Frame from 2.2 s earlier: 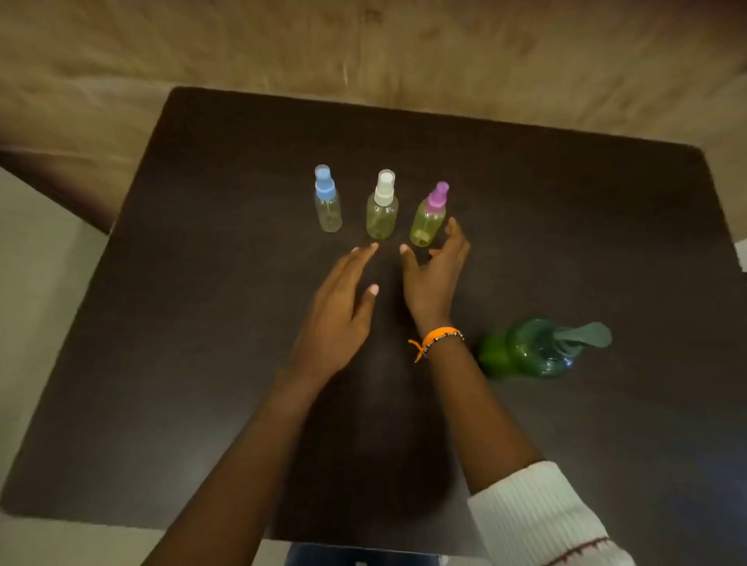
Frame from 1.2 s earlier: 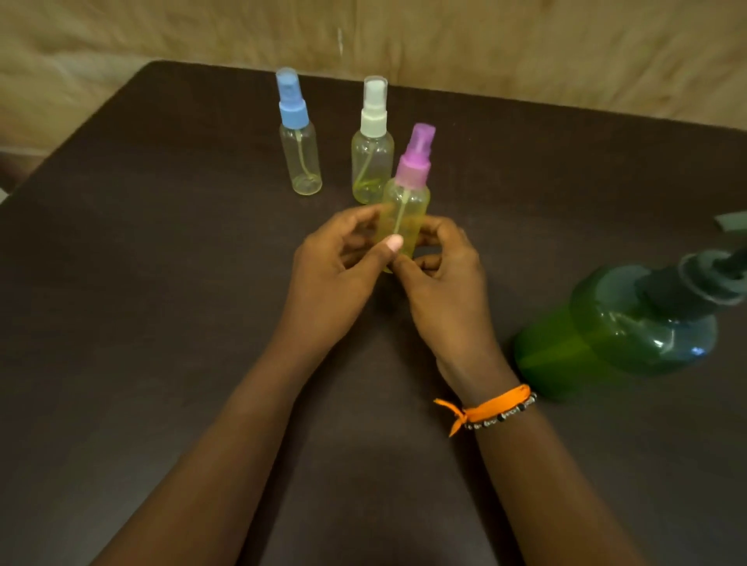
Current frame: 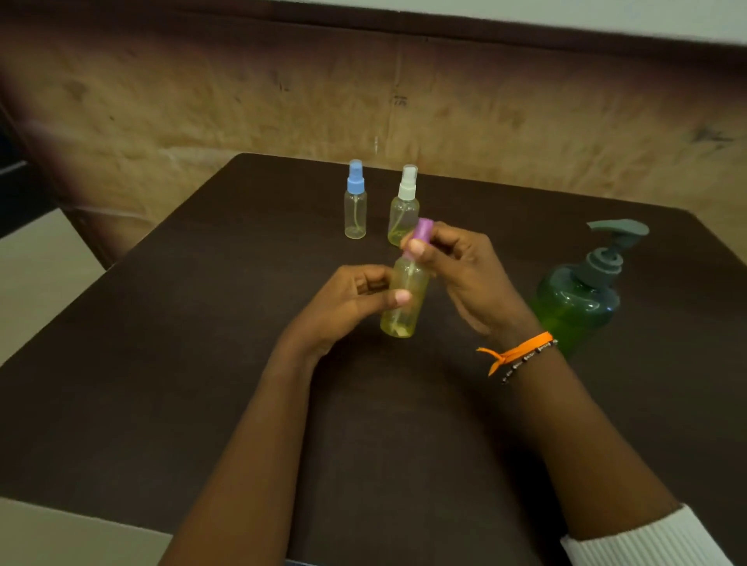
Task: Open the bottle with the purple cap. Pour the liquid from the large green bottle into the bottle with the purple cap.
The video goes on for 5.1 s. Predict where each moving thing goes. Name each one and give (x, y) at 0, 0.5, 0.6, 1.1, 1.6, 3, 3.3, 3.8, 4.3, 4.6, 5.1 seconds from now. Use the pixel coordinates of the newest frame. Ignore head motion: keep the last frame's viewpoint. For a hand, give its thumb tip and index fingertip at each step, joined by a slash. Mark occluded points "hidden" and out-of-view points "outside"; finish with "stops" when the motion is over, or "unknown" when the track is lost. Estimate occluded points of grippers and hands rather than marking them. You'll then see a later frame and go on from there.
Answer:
small clear yellowish bottle: (405, 298) (399, 275) (404, 278) (405, 272) (404, 264) (436, 242) (471, 255) (479, 256) (495, 250) stops
purple spray cap with tube: (421, 233) (432, 226) (435, 221) (445, 223) (453, 218) (705, 238) (618, 282) (597, 303) hidden hidden hidden
large green pump bottle: (574, 303) (574, 303) (574, 303) (574, 303) (574, 303) (574, 303) (574, 303) (574, 303) (574, 303) (554, 316) (540, 325)
left hand: (417, 298)/(418, 285) (414, 287)/(401, 269) (418, 286)/(411, 269) (417, 283)/(416, 254) (399, 258)/(412, 252) (435, 254)/(439, 227) (469, 268)/(463, 245) (478, 267)/(473, 244) (493, 264)/(487, 237) (493, 261)/(491, 233) (489, 261)/(487, 230)
right hand: (404, 246)/(401, 244) (407, 231)/(414, 236) (411, 231)/(415, 229) (419, 239)/(422, 218) (434, 238)/(430, 217) (696, 229)/(712, 201) (612, 282)/(622, 280) (584, 302)/(593, 300) (601, 251)/(664, 191) (559, 274)/(620, 207) (559, 280)/(599, 218)

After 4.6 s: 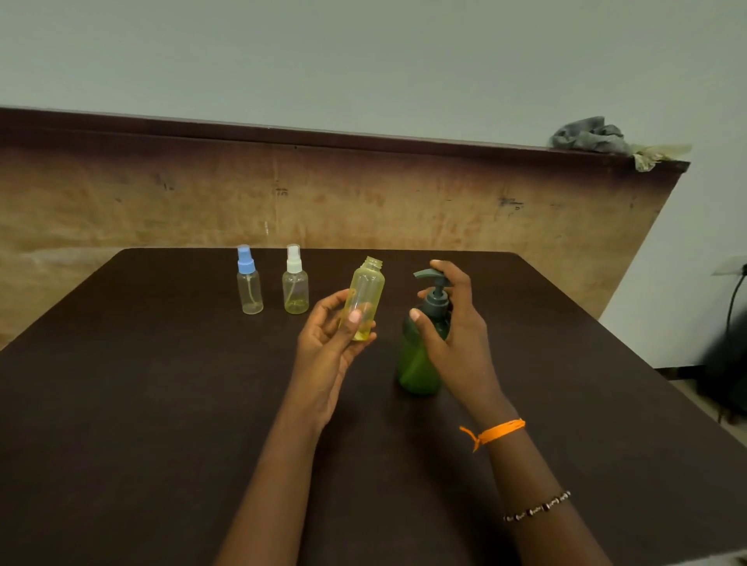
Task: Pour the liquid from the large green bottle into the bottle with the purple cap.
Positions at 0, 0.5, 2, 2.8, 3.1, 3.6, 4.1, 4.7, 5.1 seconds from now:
large green pump bottle: (420, 348) (409, 358) stops
left hand: (359, 312)/(355, 290) (352, 312)/(349, 289) (367, 328)/(360, 290) (354, 315)/(343, 292) (353, 316)/(343, 294) (353, 321)/(342, 300) stops
right hand: (411, 313)/(430, 260) (411, 318)/(417, 270) (443, 297)/(425, 278) (442, 295)/(424, 277) (445, 296)/(426, 284) (441, 295)/(425, 288) (443, 296)/(424, 286) (442, 300)/(423, 278) (446, 299)/(427, 280)

